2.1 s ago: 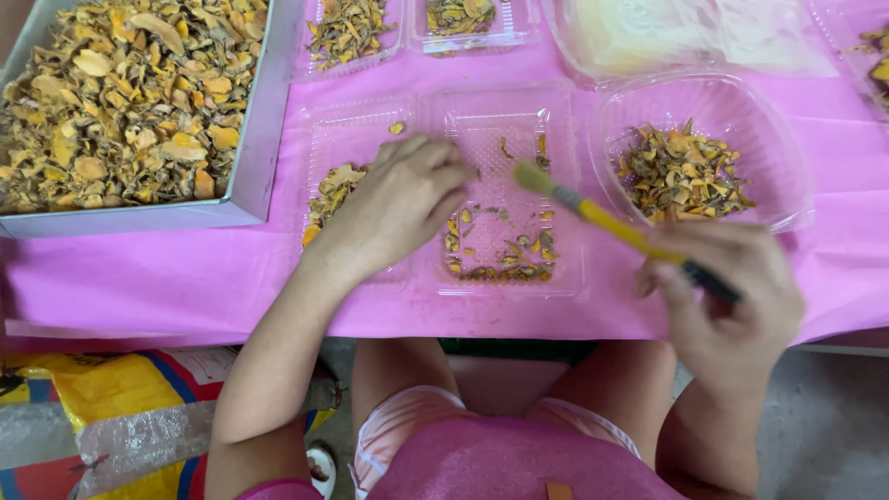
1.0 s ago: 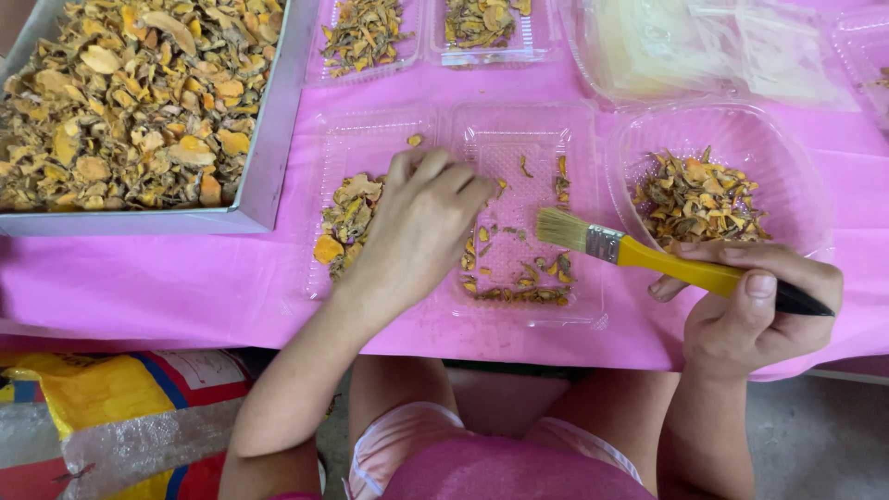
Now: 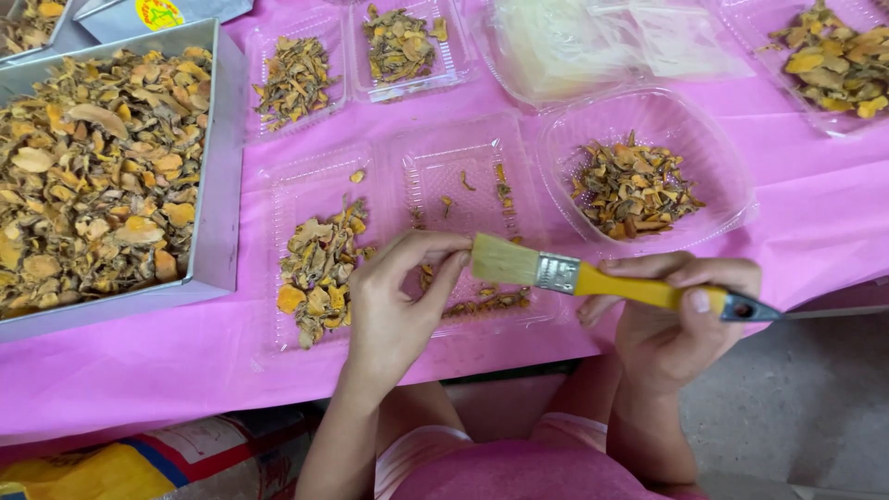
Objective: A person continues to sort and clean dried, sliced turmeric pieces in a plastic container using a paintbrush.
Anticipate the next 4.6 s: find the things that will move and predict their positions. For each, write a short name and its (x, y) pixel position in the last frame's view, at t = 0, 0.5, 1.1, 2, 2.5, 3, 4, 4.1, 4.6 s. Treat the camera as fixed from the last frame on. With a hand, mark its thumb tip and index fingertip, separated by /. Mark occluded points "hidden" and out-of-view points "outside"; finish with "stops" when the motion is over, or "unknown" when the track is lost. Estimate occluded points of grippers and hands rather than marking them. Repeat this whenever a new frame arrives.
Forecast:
yellow-handled paintbrush: (614, 283) (599, 296) (588, 286) (607, 262) (598, 259) (605, 254) (600, 271) (607, 260) (603, 264)
small dried turmeric piece: (469, 249) (465, 248) (454, 249) (455, 257) (448, 254) (452, 262) (447, 269) stops
left hand: (462, 253)/(469, 247) (455, 253)/(453, 228) (447, 259)/(448, 241) (453, 267)/(453, 255) (444, 264)/(448, 249) (445, 269)/(447, 257) (442, 269)/(450, 265) (445, 270)/(452, 265) (449, 274)/(451, 261)
right hand: (692, 295)/(683, 280) (673, 287)/(670, 278) (662, 266)/(656, 260) (681, 260)/(670, 254) (668, 252)/(658, 244) (675, 250)/(665, 244) (682, 246)/(661, 247) (680, 245)/(659, 246) (674, 246)/(661, 244)

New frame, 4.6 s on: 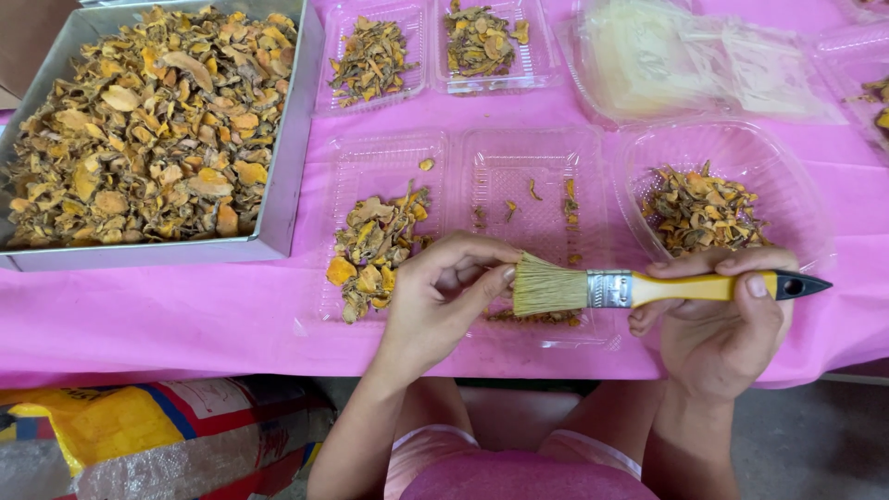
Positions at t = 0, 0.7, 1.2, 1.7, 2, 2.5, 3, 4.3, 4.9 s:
yellow-handled paintbrush: (664, 287) (668, 290) (676, 286) (652, 282) (670, 277) (662, 307) (668, 313) (729, 279) (723, 283)
small dried turmeric piece: (514, 269) (519, 278) (517, 280) (516, 274) (499, 259) (509, 271) (521, 281) hidden hidden
left hand: (509, 273)/(515, 260) (512, 290)/(511, 267) (513, 295)/(510, 269) (515, 287)/(505, 267) (504, 272)/(496, 253) (506, 281)/(508, 252) (519, 298)/(515, 265) (479, 282)/(487, 270) (538, 332)/(565, 331)
right hand: (746, 281)/(729, 277) (750, 280)/(734, 279) (768, 290)/(747, 280) (749, 298)/(733, 282) (763, 297)/(748, 278) (753, 299)/(732, 288) (768, 311)/(740, 294) (835, 298)/(799, 272) (826, 298)/(783, 282)

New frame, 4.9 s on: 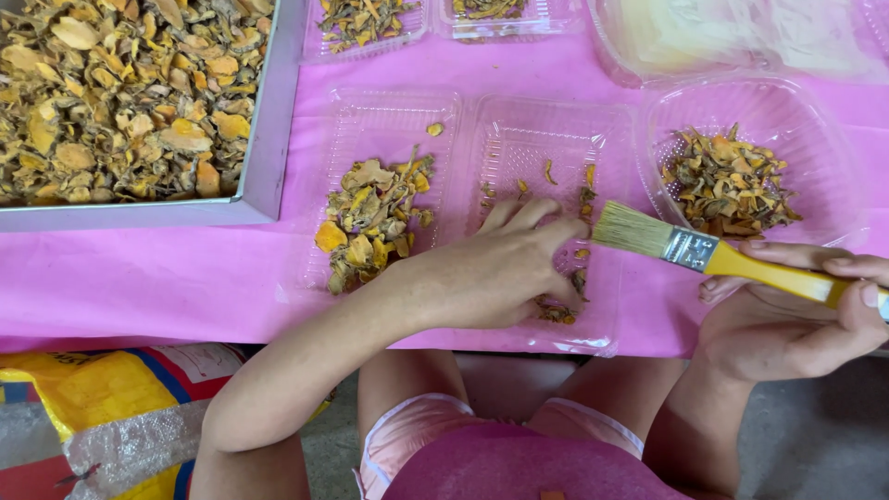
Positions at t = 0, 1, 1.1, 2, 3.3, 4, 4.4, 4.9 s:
yellow-handled paintbrush: (753, 268) (750, 284) (748, 284) (743, 273) (727, 294) (738, 308) (725, 305) (607, 272)
small dried turmeric piece: hidden (568, 237) (567, 237) (581, 230) (576, 218) (590, 235) (584, 231) (573, 204)
left hand: (551, 315)/(579, 314) (561, 236)/(571, 233) (563, 237)/(573, 235) (572, 232)/(581, 231) (567, 228)/(578, 213) (578, 239)/(591, 226) (575, 228)/(589, 220) (557, 201)/(572, 199)
right hand: (870, 290)/(819, 269) (861, 303)/(823, 267) (858, 302)/(821, 266) (850, 319)/(819, 294) (843, 323)/(809, 297) (863, 355)/(832, 304) (853, 312)/(811, 291) (631, 330)/(598, 283)

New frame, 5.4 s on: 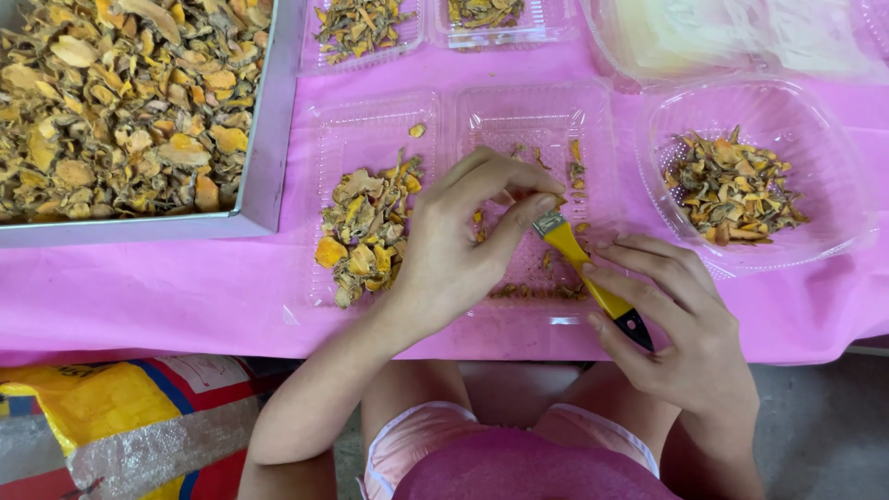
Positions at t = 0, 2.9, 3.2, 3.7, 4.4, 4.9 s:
yellow-handled paintbrush: (578, 258) (563, 209) (557, 223) (599, 216) (679, 195) (726, 200)
left hand: (547, 199)/(557, 197) (434, 222)/(433, 205) (476, 207)/(471, 203) (477, 217)/(500, 216) (534, 196)/(549, 187) (525, 180)/(536, 170)

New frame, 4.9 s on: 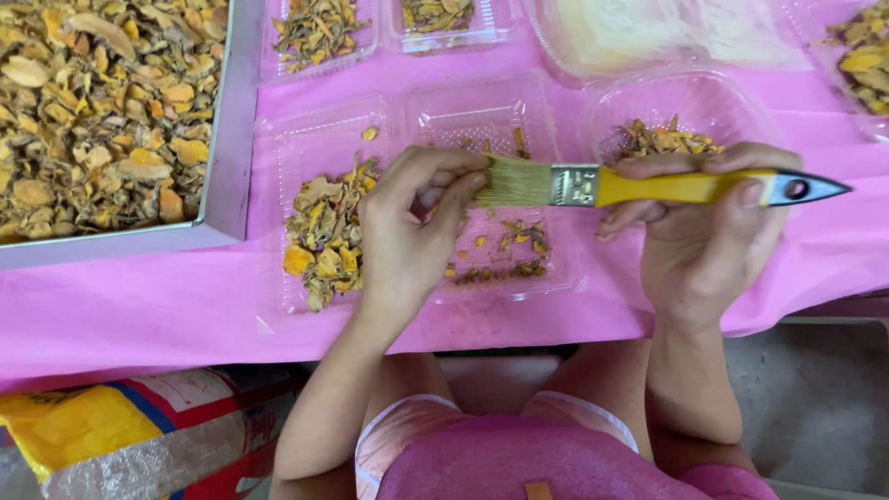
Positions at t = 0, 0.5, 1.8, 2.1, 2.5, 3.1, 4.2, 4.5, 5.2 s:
yellow-handled paintbrush: (647, 187) (651, 201) (647, 222) (655, 226) (638, 246) (637, 235) (801, 119) (791, 222) (750, 229)
small dried turmeric piece: (488, 169) (480, 169) (490, 201) (497, 202) (486, 207) (485, 210) hidden hidden hidden
left hand: (478, 179)/(486, 169) (474, 182)/(479, 166) (482, 210)/(485, 184) (486, 214)/(491, 195) (479, 218)/(482, 197) (478, 221)/(483, 201) (500, 174)/(490, 201) (478, 278)/(516, 250) (504, 274)/(503, 262)
right hand: (751, 181)/(719, 167) (757, 197)/(723, 183) (768, 195)/(726, 184) (770, 229)/(725, 205) (770, 257)/(724, 236) (762, 250)/(723, 232) (882, 280)/(849, 300) (854, 276)/(818, 293) (851, 289)/(771, 236)

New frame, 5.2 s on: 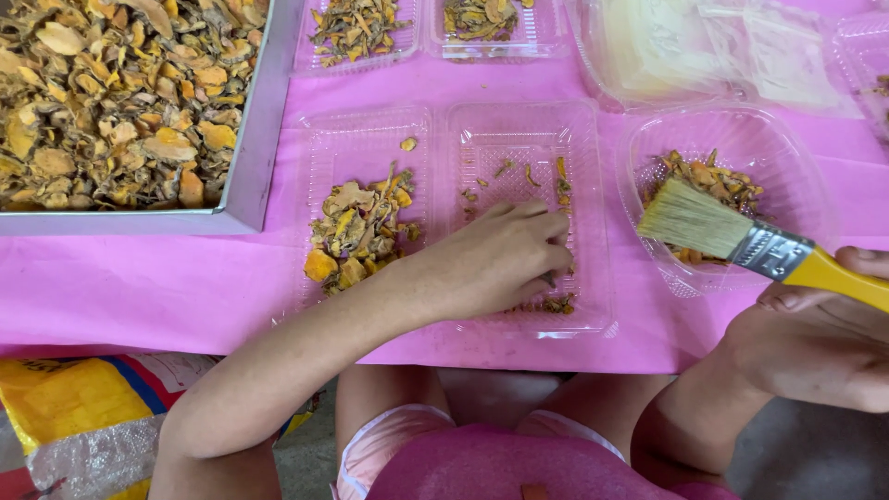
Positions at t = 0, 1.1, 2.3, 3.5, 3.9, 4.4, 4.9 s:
yellow-handled paintbrush: (827, 274) (761, 300) (762, 267) (780, 256) (766, 263) (746, 268) (759, 266)
small dried turmeric piece: hidden (564, 248) (567, 239) (573, 233) (571, 227) (565, 229) (566, 217)
left hand: (548, 290)/(549, 278) (556, 251)/(564, 242) (554, 243)/(564, 230) (560, 241)/(569, 230) (560, 240)/(573, 215) (554, 238)/(571, 219) (555, 233)/(554, 214)
right hand: outside/(835, 282) outside/(842, 288) outside/(842, 276) outside/(863, 265) outside/(857, 270) outside/(840, 267) outside/(859, 263)

